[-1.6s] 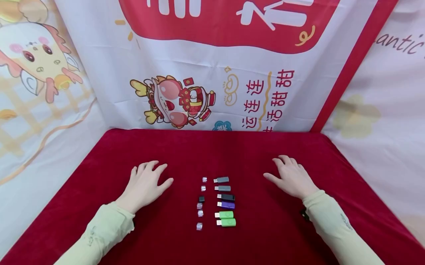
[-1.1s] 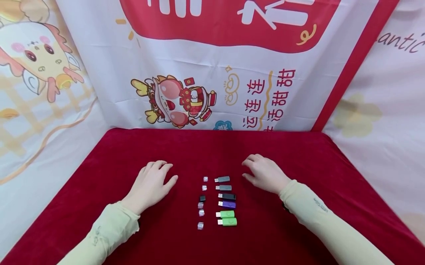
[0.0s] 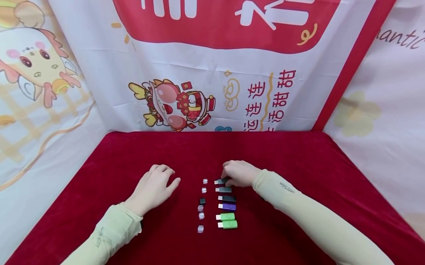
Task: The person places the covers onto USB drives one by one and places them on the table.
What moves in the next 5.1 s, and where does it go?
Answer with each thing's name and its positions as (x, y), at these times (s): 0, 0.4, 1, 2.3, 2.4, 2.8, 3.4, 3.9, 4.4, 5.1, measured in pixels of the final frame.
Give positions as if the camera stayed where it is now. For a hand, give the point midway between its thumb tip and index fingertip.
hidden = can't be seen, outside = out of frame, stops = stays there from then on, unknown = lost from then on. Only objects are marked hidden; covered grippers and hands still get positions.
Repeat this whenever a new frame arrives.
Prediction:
gray USB drive: (222, 181) (223, 181) (223, 181) (233, 166) (233, 165) (234, 164) (234, 162) (233, 163) (235, 161) (233, 164)
clear USB cap: (205, 181) (205, 181) (205, 181) hidden hidden (205, 181) (205, 181) (207, 183) (209, 168) (213, 167)
left hand: (173, 177) (175, 178) (182, 175) (203, 181) (203, 182) (204, 183) (204, 183) (204, 182) (206, 169) (209, 169)
right hand: (221, 183) (222, 183) (221, 183) (229, 169) (229, 169) (231, 167) (231, 166) (230, 165) (232, 163) (229, 167)

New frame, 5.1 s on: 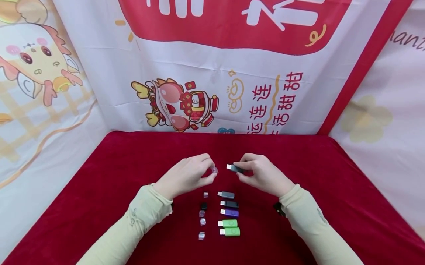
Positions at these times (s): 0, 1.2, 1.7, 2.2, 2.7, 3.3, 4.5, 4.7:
gray USB drive: (235, 169) (229, 176) (227, 178) (228, 177) stops
right hand: (231, 172) (226, 179) (224, 181) (223, 180) (222, 178) stops

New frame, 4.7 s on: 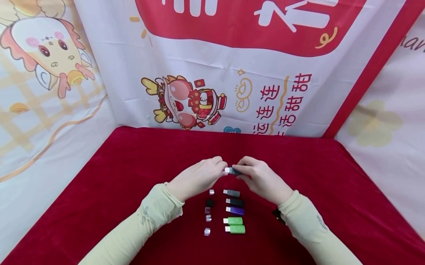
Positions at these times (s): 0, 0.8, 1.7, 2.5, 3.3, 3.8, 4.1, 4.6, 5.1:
gray USB drive: (234, 172) (232, 174) (237, 177) (235, 183) stops
clear USB cap: (226, 170) (225, 173) (230, 177) (229, 183) stops
left hand: (222, 174) (219, 176) (216, 176) (215, 179) (211, 180) (208, 177) (207, 177) (208, 180) (208, 181)
right hand: (230, 174) (230, 178) (235, 181) (233, 185) (231, 187) (229, 191) (228, 193) (229, 195) (232, 196)

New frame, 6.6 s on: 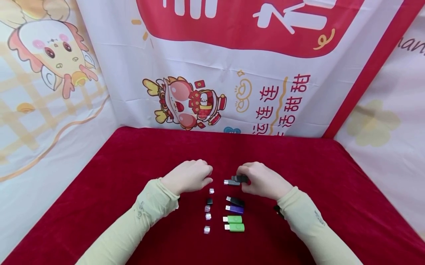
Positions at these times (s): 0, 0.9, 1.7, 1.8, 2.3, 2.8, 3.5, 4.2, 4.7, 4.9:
gray USB drive: (240, 179) (243, 171) (242, 171) (242, 171) (242, 171) (242, 172) (243, 171) (243, 171) (240, 174) (239, 174)
clear USB cap: (212, 191) (212, 191) hidden hidden hidden hidden hidden (215, 177) (218, 175) (220, 175)
left hand: (206, 180) (206, 186) (208, 192) (208, 192) (208, 192) (209, 191) (210, 189) (211, 182) (214, 178) (215, 178)
right hand: (236, 183) (239, 174) (237, 174) (237, 174) (239, 174) (238, 175) (239, 173) (239, 173) (235, 178) (235, 178)

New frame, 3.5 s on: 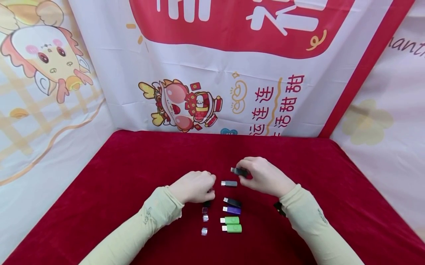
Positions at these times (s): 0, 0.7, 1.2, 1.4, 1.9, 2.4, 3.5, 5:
gray USB drive: (239, 172) (239, 172) (236, 174) (235, 175) (233, 178) stops
clear USB cap: hidden (212, 178) (214, 176) (216, 176) (219, 177) (221, 178) (222, 180) (225, 176)
left hand: (207, 190) (207, 183) (211, 180) (212, 179) (215, 180) (216, 180) (215, 181) (218, 177)
right hand: (235, 174) (235, 174) (232, 179) (232, 179) (229, 182) (228, 183) (228, 185) (229, 180)

